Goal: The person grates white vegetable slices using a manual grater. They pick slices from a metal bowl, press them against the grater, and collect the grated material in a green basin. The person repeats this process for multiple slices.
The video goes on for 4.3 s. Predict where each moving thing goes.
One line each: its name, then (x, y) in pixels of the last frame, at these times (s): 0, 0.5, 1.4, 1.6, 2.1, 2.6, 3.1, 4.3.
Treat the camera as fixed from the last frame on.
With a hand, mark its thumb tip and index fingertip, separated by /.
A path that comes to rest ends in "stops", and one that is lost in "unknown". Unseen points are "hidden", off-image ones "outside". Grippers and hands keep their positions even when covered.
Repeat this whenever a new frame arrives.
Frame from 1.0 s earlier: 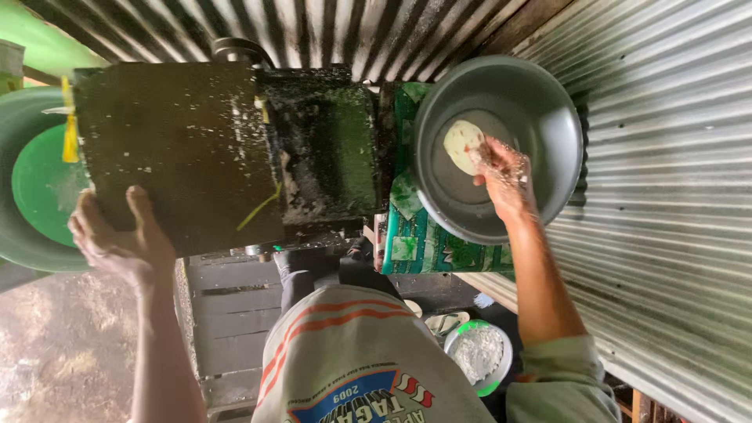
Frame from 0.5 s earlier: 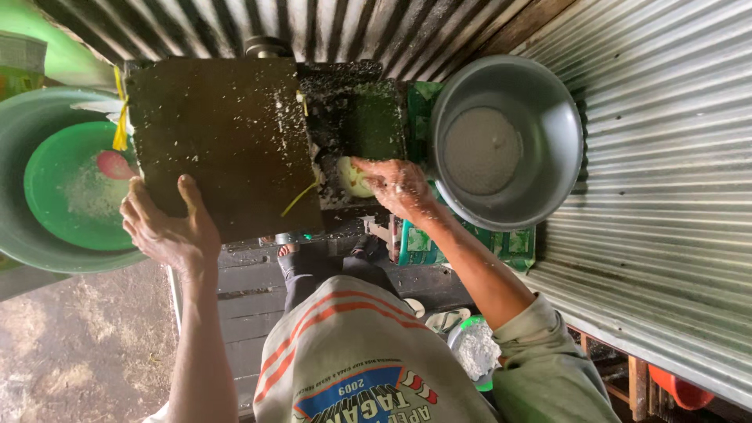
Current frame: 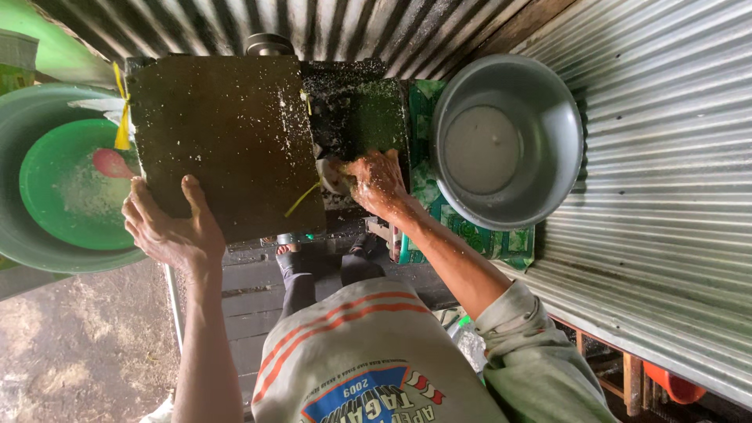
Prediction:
white vegetable slice: (333, 175) (333, 170) (328, 156) (330, 156) (330, 177) (330, 147) stops
right hand: (354, 182)/(353, 172) (349, 177)/(343, 158) (347, 149)/(352, 159) (351, 151)/(354, 150) (344, 180)/(344, 165) (341, 140)/(335, 129) (344, 130)/(345, 140) (346, 139)/(341, 141)

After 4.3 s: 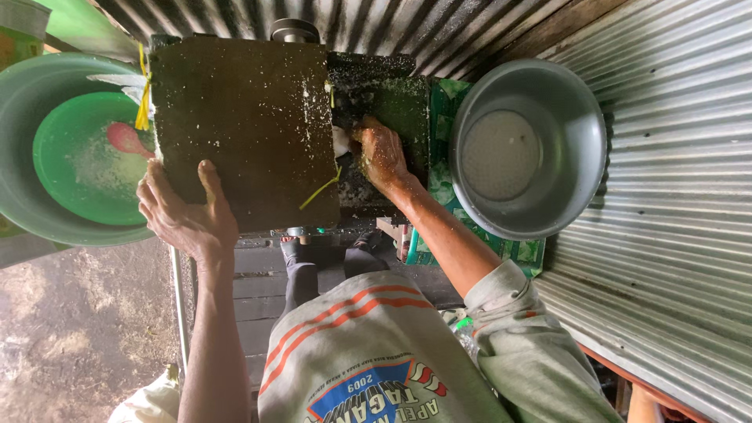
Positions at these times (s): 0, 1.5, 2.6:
white vegetable slice: (342, 140) (338, 146) (417, 156)
left hand: (205, 162)/(152, 160) (204, 163)/(154, 161) (210, 200)/(135, 185)
right hand: (364, 134)/(359, 135) (358, 129)/(349, 143) (416, 150)/(413, 139)

